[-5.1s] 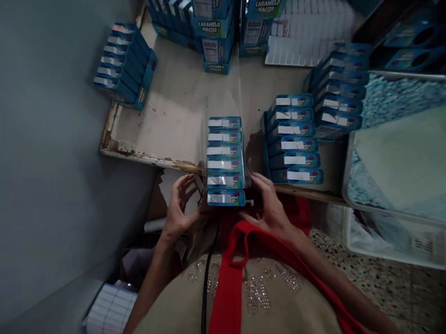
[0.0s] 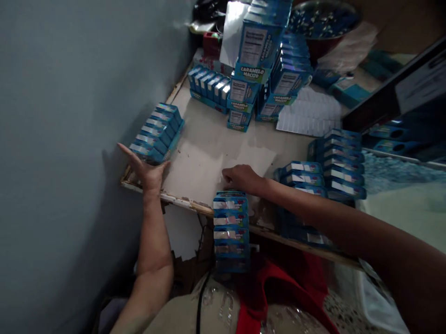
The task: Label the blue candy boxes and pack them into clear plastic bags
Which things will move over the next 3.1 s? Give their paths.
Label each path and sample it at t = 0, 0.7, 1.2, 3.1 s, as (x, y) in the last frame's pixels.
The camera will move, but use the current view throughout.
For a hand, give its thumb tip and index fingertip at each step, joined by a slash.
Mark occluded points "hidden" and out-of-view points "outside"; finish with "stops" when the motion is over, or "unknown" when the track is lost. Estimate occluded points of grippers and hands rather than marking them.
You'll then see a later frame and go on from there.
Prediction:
pack of blue candy boxes: (231, 232) (231, 232) (231, 232) (246, 241)
clear plastic bag: (233, 158) (232, 159) (229, 170) (243, 218)
left hand: (172, 159)/(119, 146) (220, 168)/(220, 171) (207, 186)/(211, 187) (232, 276)/(234, 274)
right hand: (226, 187)/(229, 182) (221, 177)/(225, 171) (252, 184)/(247, 184) (282, 284)/(284, 291)

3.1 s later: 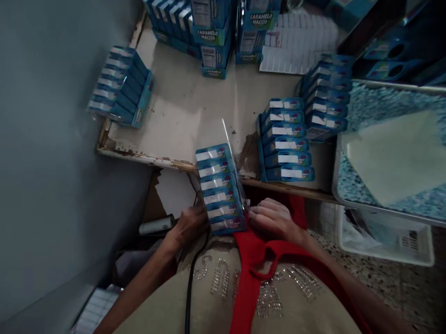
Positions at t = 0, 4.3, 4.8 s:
pack of blue candy boxes: (220, 189) (77, 45) (77, 45)
pack of blue candy boxes: (286, 141) (233, 164) (233, 170)
clear plastic bag: (220, 172) (74, 48) (74, 48)
clear plastic bag: hidden outside (223, 107)
left hand: (212, 222)/(215, 221) (244, 194)/(199, 167) unknown
right hand: (250, 218)/(254, 224) outside (238, 116)/(247, 117)

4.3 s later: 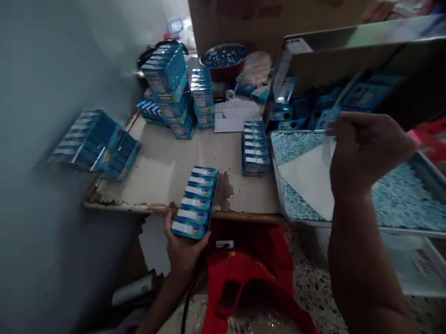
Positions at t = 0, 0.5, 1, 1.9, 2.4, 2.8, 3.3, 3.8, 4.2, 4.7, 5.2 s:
pack of blue candy boxes: (195, 202) (193, 207) (191, 213) (191, 213) (191, 213) (191, 213) (195, 212) (198, 217) stops
clear plastic bag: (328, 148) (189, 161) (194, 161) (197, 164) (186, 151) (186, 153) (187, 156) (195, 159) (197, 163) (199, 169) (198, 175)
right hand: (339, 121)/(330, 118) (201, 165)/(207, 165) (207, 174)/(211, 173) (209, 183)/(213, 188) (206, 186)/(202, 191) (203, 186)/(198, 191) (211, 190)/(210, 193) (211, 194)/(208, 196) (213, 190)/(212, 192) stops

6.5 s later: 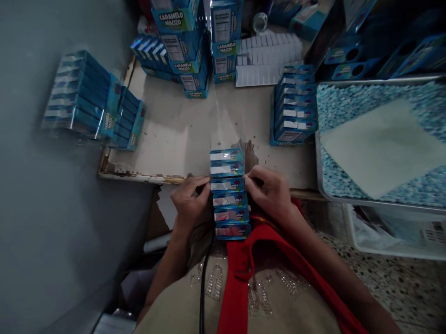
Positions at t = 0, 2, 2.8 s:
pack of blue candy boxes: (230, 194) (233, 178) (228, 159)
clear plastic bag: (228, 162) (233, 170) (229, 162)
left hand: (207, 181)/(210, 181) (227, 221)/(218, 187) (225, 195)/(220, 181)
right hand: (246, 177)/(249, 187) (246, 215)/(251, 181) (243, 193)/(240, 189)

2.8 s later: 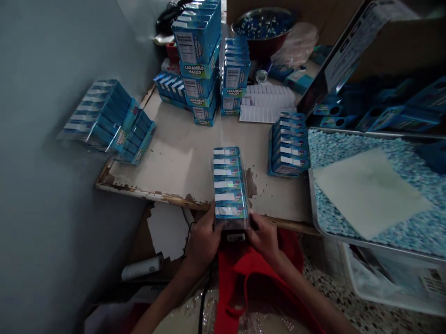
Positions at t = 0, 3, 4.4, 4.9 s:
pack of blue candy boxes: (229, 185) (71, 85) stops
pack of blue candy boxes: (289, 145) hidden (234, 214) (234, 214)
clear plastic bag: (229, 187) (67, 89) stops
clear plastic bag: hidden (399, 160) (244, 164) (257, 156)
right hand: (242, 220)/(238, 216) (381, 167)/(374, 173) (257, 190)/(255, 192) (261, 189)/(260, 192)

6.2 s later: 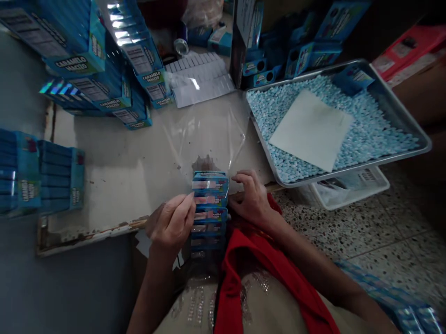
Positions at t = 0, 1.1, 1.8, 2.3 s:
pack of blue candy boxes: (209, 211) (220, 217) (192, 199) (197, 197)
clear plastic bag: (208, 147) (210, 155) (186, 185) (193, 186)
left hand: (191, 202)/(194, 197) (216, 219)/(205, 190) (189, 208)/(188, 224) (219, 246)/(185, 195)

